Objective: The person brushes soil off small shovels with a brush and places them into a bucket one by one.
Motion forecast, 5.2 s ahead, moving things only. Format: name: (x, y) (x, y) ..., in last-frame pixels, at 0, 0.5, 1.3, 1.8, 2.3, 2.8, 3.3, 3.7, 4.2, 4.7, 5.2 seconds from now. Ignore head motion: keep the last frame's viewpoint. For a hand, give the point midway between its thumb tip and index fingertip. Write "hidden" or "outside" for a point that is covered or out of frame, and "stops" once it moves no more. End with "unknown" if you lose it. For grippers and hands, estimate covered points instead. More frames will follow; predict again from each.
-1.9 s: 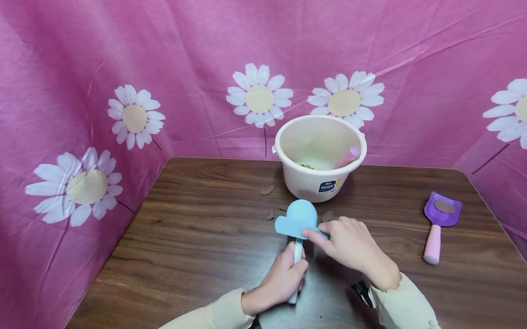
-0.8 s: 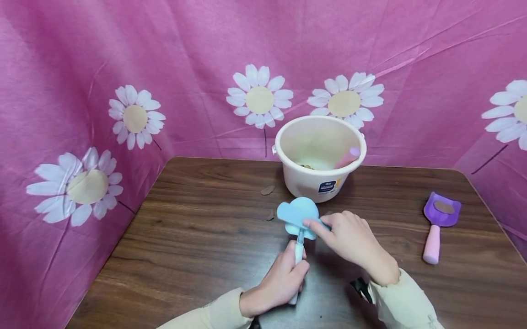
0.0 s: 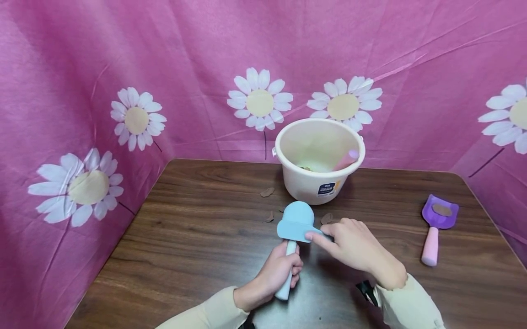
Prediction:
light blue shovel with white handle: (292, 245) (292, 243) (294, 247) (281, 226) (276, 204) (283, 177) (291, 160) (294, 156) (304, 162) stops
light blue brush: (302, 233) (315, 222) (330, 212) (328, 216) (327, 216) (326, 218) (327, 218) (327, 219) (328, 220) (331, 220) (374, 216)
left hand: (306, 265) (305, 269) (305, 271) (299, 246) (288, 221) (285, 191) (287, 172) (292, 165) (291, 152) (287, 158) (306, 183)
right hand: (329, 242) (331, 236) (349, 226) (347, 228) stops

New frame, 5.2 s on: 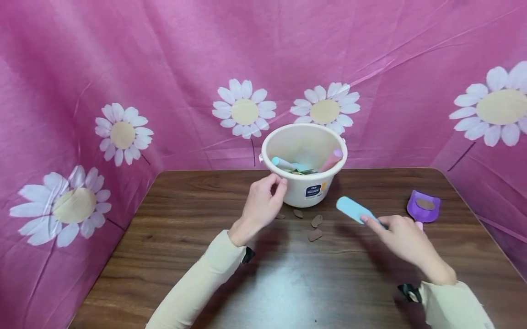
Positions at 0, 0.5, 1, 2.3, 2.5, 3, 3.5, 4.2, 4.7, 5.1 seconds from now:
light blue brush: (359, 214) (406, 207) (428, 206) (431, 204) (431, 204) (428, 204) (426, 201) (422, 199) (407, 199) (381, 199)
purple shovel with pink handle: (420, 219) (420, 219) (420, 219) (414, 229) (412, 231) (405, 236) (394, 227) (356, 240) (315, 256) (296, 257)
left hand: (291, 186) (342, 215) (394, 237) (402, 249) (399, 244) (396, 252) (386, 246) (351, 267) (309, 290) (298, 281)
right hand: (383, 229) (433, 230) (450, 233) (450, 233) (450, 233) (448, 232) (446, 230) (442, 229) (429, 226) (405, 223)

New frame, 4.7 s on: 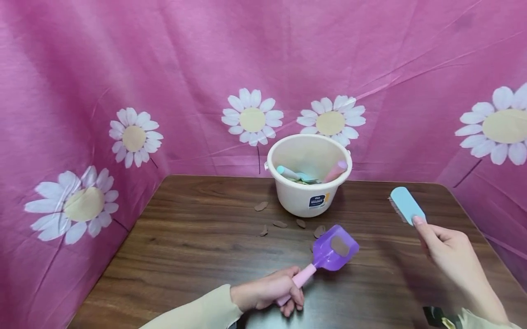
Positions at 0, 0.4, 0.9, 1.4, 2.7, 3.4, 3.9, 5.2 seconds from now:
light blue brush: (411, 211) (385, 211) (345, 218) (292, 248) (298, 240) (303, 231) (296, 238) (295, 235)
purple shovel with pink handle: (317, 265) (298, 265) (285, 261) (279, 260) (280, 268) (283, 273) (281, 271) (278, 274)
left hand: (310, 300) (299, 290) (297, 287) (298, 282) (294, 292) (298, 299) (298, 294) (294, 298)
right hand: (433, 240) (409, 235) (363, 236) (313, 259) (315, 252) (321, 244) (316, 249) (314, 247)

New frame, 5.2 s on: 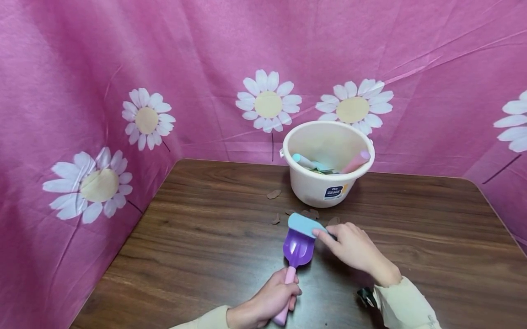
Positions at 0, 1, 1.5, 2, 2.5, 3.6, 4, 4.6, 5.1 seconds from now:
light blue brush: (310, 228) (314, 229) (306, 249) (308, 240) (315, 222) (329, 210) (302, 244) (310, 230) (314, 217)
purple shovel with pink handle: (292, 267) (294, 265) (293, 262) (294, 260) (296, 262) (294, 252) (293, 251) (295, 254) (294, 257)
left hand: (307, 292) (306, 294) (308, 287) (306, 289) (307, 290) (308, 279) (307, 277) (308, 284) (307, 285)
right hand: (331, 242) (333, 244) (324, 263) (332, 253) (336, 242) (350, 232) (331, 255) (333, 244) (336, 235)

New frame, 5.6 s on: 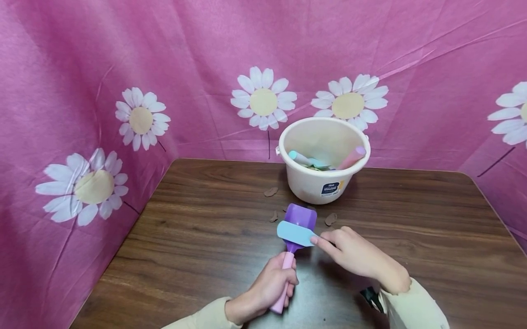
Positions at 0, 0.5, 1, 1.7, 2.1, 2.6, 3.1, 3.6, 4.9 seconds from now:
light blue brush: (301, 236) (310, 219) (303, 236) (311, 218) (310, 213) (304, 236) (312, 220) (303, 229) (331, 197)
left hand: (304, 279) (306, 283) (305, 278) (306, 284) (306, 281) (305, 282) (305, 287) (304, 277) (303, 266)
right hand: (327, 250) (331, 233) (330, 248) (333, 231) (337, 229) (329, 249) (334, 232) (331, 240) (358, 217)

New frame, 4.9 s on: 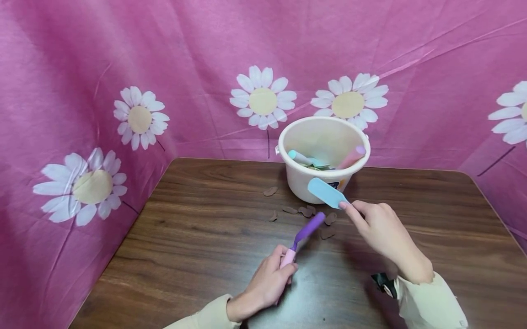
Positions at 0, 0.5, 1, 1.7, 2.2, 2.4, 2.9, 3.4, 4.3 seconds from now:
light blue brush: (331, 196) (317, 212) (298, 247) (308, 223) (324, 206) (307, 228) (309, 228) (319, 210) (317, 216)
left hand: (302, 266) (303, 268) (308, 275) (305, 276) (305, 275) (304, 271) (301, 272) (302, 273) (310, 277)
right hand: (358, 217) (345, 231) (327, 260) (332, 239) (344, 227) (333, 242) (334, 243) (342, 231) (339, 235)

